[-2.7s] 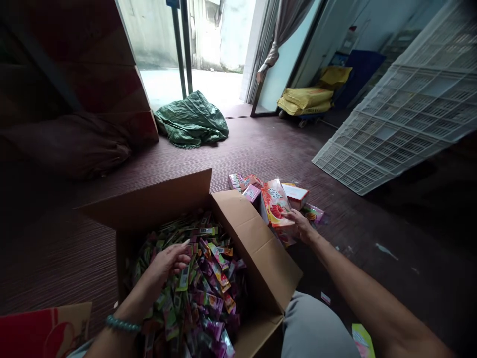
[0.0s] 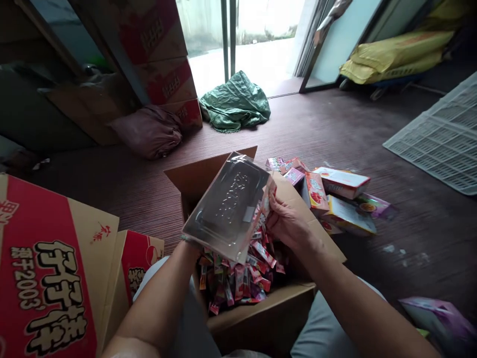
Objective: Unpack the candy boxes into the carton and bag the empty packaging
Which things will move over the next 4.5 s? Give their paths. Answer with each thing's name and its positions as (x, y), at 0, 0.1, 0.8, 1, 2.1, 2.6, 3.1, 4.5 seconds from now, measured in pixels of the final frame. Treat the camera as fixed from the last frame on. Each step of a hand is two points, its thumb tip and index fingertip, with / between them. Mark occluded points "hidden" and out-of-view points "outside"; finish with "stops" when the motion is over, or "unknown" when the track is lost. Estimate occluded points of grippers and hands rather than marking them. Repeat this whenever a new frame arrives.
red and white candy box: (231, 207) (241, 208) hidden hidden hidden hidden hidden hidden
red and white candy box: (316, 192) (316, 192) (316, 192) (316, 192) (314, 187) (317, 153) (216, 201) (247, 230)
right hand: (267, 200)/(261, 193) (277, 198)/(271, 190) (290, 232)/(288, 225) (240, 218)/(242, 207) (315, 196)/(325, 193) (345, 173)/(349, 160) (260, 208)/(250, 195) (247, 210)/(244, 208)

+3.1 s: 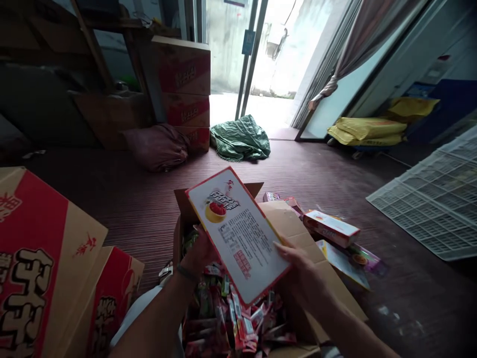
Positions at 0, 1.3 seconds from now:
red and white candy box: (238, 234) (251, 270)
right hand: (278, 248)/(265, 232) (253, 246)/(249, 242)

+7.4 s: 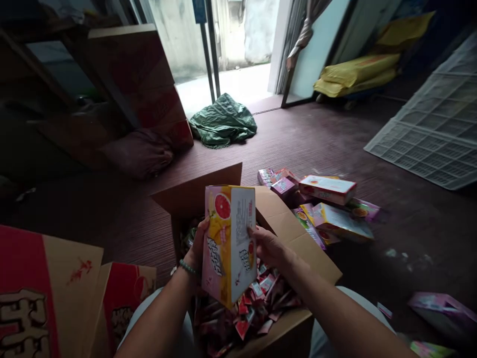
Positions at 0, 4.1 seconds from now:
left hand: (211, 217)/(232, 218) (258, 308)/(252, 285)

